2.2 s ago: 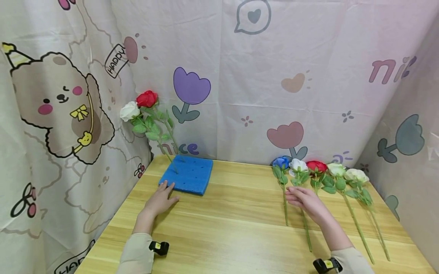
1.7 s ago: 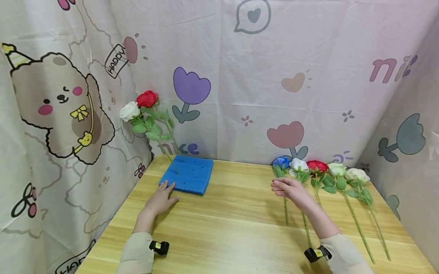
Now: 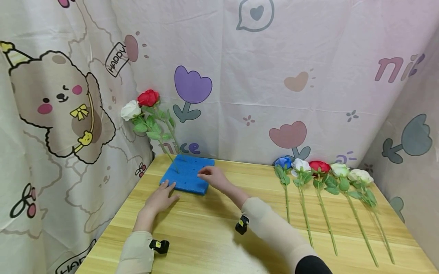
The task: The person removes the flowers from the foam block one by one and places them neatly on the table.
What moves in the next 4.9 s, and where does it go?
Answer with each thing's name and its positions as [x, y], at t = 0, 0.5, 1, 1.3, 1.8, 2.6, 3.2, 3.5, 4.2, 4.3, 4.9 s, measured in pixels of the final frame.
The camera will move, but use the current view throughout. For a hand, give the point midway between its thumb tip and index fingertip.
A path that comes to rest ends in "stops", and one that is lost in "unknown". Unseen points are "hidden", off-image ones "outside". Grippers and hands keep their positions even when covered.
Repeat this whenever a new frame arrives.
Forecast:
white artificial rose: [149, 132] [149, 132] [149, 132] [149, 132] [149, 132] [148, 136] [184, 142] [194, 141] [208, 131] [209, 132] [220, 139]
right hand: [192, 176] [180, 174] [173, 173] [171, 171] [168, 169] [169, 171] [173, 169] [175, 169] [181, 173] [182, 174] [188, 181]

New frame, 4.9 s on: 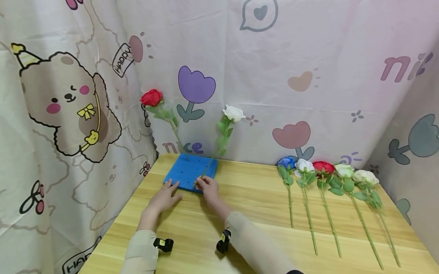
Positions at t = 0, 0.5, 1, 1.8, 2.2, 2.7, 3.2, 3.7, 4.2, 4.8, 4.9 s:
white artificial rose: [224, 139] [229, 146] [241, 154] [260, 167] [266, 172] [271, 183] [273, 189] stops
right hand: [191, 181] [201, 191] [213, 201] [236, 214] [245, 220] [256, 227] [263, 232] [268, 231] [271, 219] [254, 199] [249, 197]

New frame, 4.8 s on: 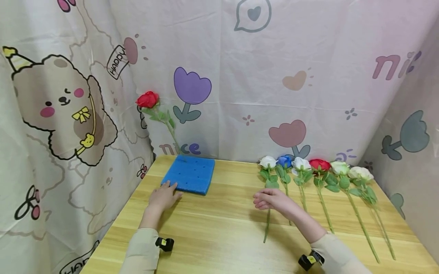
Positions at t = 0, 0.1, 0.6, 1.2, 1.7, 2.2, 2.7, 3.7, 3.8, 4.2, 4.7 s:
red artificial rose: [165, 122] [165, 122] [165, 122] [165, 122] [165, 122] [165, 122] [165, 122] [165, 122] [167, 122] [175, 126] [191, 129]
right hand: [252, 198] [247, 196] [224, 187] [200, 176] [189, 167] [185, 162] [180, 158] [176, 159] [175, 159] [177, 158] [180, 159]

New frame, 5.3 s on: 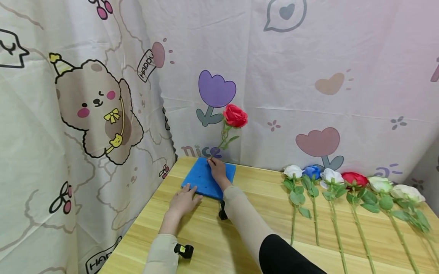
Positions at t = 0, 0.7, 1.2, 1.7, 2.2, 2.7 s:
red artificial rose: [226, 135] [236, 136] [239, 138] [242, 143] [249, 150] [259, 161]
right hand: [203, 161] [204, 169] [207, 176] [213, 185] [221, 195] [230, 208]

